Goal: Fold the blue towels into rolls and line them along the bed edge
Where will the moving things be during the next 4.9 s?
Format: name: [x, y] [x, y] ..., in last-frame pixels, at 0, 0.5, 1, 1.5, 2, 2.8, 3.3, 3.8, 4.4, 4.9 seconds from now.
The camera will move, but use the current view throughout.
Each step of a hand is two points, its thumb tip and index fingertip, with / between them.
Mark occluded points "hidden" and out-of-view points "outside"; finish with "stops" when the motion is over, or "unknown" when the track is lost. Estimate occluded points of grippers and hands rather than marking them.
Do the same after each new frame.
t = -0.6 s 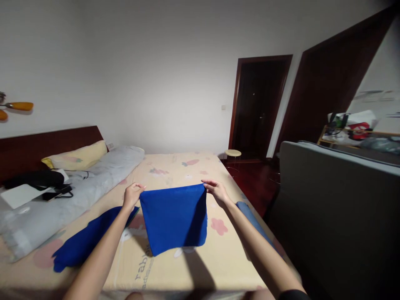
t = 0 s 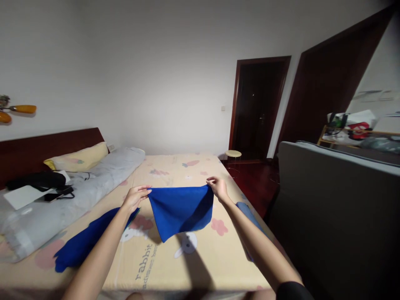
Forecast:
plain blue towel: [181, 210] [183, 213] [180, 208] [180, 207] [180, 190] [188, 242] [189, 241] [190, 244] [189, 238] [188, 234]
left hand: [152, 191]/[151, 187] [153, 193]/[152, 190] [150, 192]/[149, 190] [149, 189]/[147, 190] [156, 173]/[156, 175] [157, 276]/[161, 280] [184, 271]/[190, 253] [161, 290]/[171, 272] [158, 274]/[163, 272] [160, 255]/[164, 254]

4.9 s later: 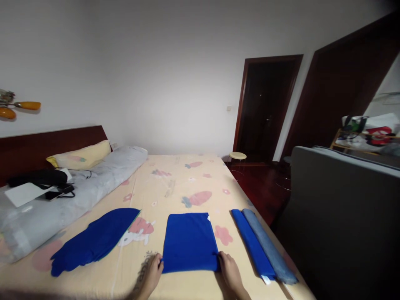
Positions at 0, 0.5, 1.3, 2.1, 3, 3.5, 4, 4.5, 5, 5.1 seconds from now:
plain blue towel: [190, 242] [190, 244] [190, 245] [190, 244] [190, 250] [190, 253] [190, 252] [189, 257] stops
left hand: [160, 263]/[164, 262] [163, 270]/[167, 264] [170, 273]/[176, 266] [159, 276]/[169, 270] [182, 286]/[187, 270] [170, 287]/[175, 270] [163, 287]/[172, 271] [159, 283]/[166, 278] [169, 278]/[176, 265] [181, 284]/[189, 271]
right hand: [222, 259]/[217, 258] [225, 267]/[218, 262] [213, 271]/[207, 268] [221, 272]/[214, 267] [202, 281]/[194, 271] [222, 283]/[215, 268] [218, 282]/[213, 268] [221, 279]/[217, 274] [212, 275]/[207, 264] [202, 282]/[195, 270]

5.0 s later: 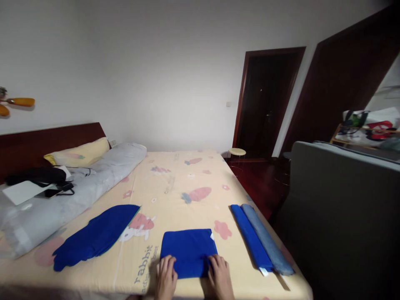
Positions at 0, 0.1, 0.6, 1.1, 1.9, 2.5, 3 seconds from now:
left hand: [170, 272]/[176, 259] [181, 277]/[189, 265] [161, 283]/[169, 267] [170, 282]/[176, 264] [157, 268]/[163, 261] [173, 283]/[179, 263] [157, 276]/[166, 263]
right hand: [211, 268]/[207, 258] [201, 275]/[195, 264] [223, 282]/[215, 265] [207, 282]/[200, 265] [218, 264]/[213, 255] [206, 280]/[198, 264] [219, 270]/[212, 260]

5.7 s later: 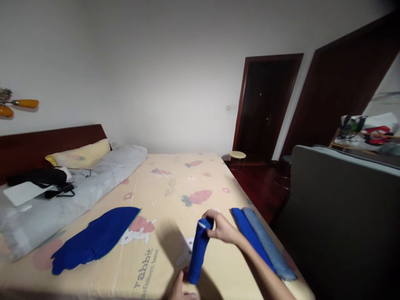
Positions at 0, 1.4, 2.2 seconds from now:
plain blue towel: [199, 249] [254, 235] [255, 236]
left hand: [192, 297]/[188, 269] [188, 292]/[190, 274] [187, 290]/[191, 275]
right hand: [210, 231]/[203, 222] [258, 255]/[267, 244] [262, 262]/[269, 250]

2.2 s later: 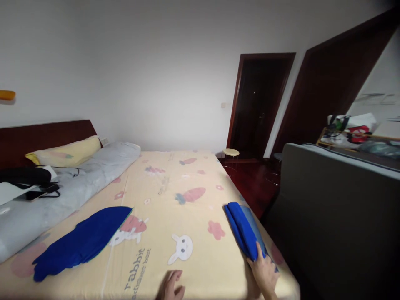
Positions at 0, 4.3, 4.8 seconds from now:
blue towel with green trim: [95, 234] [96, 233] [96, 224]
left hand: [180, 288]/[183, 273] [103, 256]/[102, 254] [106, 220]/[109, 215]

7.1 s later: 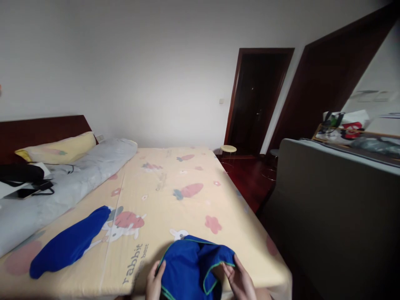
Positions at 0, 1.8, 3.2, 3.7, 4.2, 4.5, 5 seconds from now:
blue towel with green trim: [193, 268] [191, 235] [190, 236] [191, 241] stops
left hand: [164, 261]/[162, 260] [129, 196]/[127, 196] [129, 274]/[127, 275] [123, 284]/[118, 291] [114, 293]/[115, 299] [149, 266]/[156, 263] [153, 279]/[161, 259]
right hand: [232, 254]/[230, 256] [254, 195]/[257, 196] [256, 271]/[256, 277] [260, 280]/[263, 285] [266, 284]/[265, 285] [232, 262]/[228, 254] [226, 272]/[221, 257]

